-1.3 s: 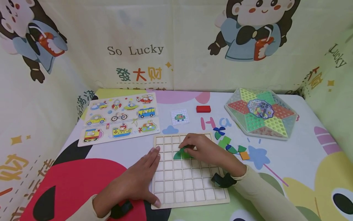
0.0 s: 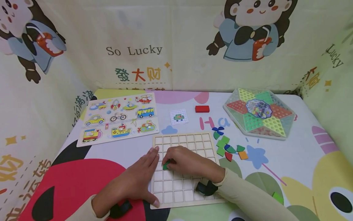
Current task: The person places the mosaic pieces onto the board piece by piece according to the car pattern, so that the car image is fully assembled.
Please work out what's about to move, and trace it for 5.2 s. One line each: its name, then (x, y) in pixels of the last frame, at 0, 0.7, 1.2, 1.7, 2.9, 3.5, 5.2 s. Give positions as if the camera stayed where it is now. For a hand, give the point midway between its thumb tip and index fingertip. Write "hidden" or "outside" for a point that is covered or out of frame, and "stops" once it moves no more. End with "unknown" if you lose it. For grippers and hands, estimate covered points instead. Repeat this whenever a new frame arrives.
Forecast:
right hand: (164, 168) (165, 167) (166, 165) (174, 158) (212, 146) (228, 139) (226, 139)

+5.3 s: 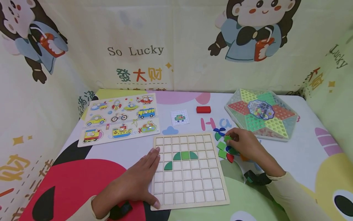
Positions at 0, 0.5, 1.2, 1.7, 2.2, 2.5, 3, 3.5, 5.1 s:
light green square piece: (227, 139) (226, 138) (217, 138) (205, 141) (196, 145) (189, 148) (181, 154) (176, 163) (177, 165)
right hand: (228, 140) (226, 138) (217, 137) (205, 141) (195, 145) (189, 148) (179, 154) (174, 164) (174, 164)

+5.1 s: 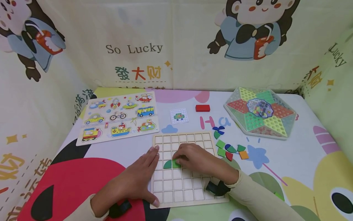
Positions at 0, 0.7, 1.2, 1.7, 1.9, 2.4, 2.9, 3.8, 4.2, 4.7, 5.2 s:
orange square piece: (244, 155) (244, 155) (244, 155) (244, 155) (244, 155) (244, 155) (244, 155) (242, 156) (242, 157) (241, 158) (231, 156)
right hand: (174, 162) (180, 158) (194, 156) (213, 153) (219, 153) (238, 152) (251, 153) (244, 158) (244, 159) (240, 160) (229, 159)

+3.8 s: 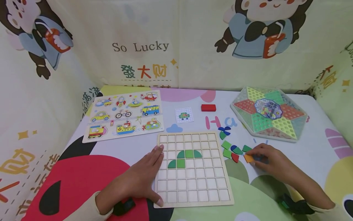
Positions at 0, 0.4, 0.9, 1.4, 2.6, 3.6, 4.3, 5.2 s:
orange square piece: (249, 158) (249, 160) (248, 160) (237, 158) (201, 161) (189, 164) stops
right hand: (250, 161) (251, 161) (246, 162) (235, 161) (199, 161) (187, 165) stops

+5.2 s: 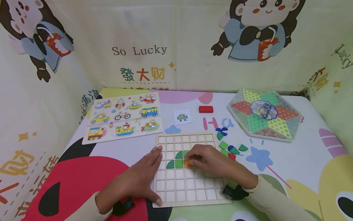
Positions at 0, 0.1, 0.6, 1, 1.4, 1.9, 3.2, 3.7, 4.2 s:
right hand: (187, 163) (189, 163) (208, 161) (222, 159) (230, 160) (232, 162) (231, 160) (233, 157) (229, 159)

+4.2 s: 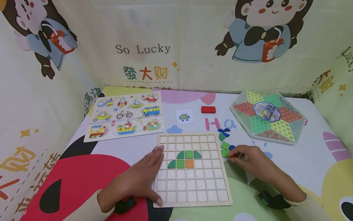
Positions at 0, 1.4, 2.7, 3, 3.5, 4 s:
red quarter-circle piece: (233, 155) (200, 161) (198, 163) stops
right hand: (231, 161) (199, 161) (197, 161) (201, 159) (216, 153) (230, 150)

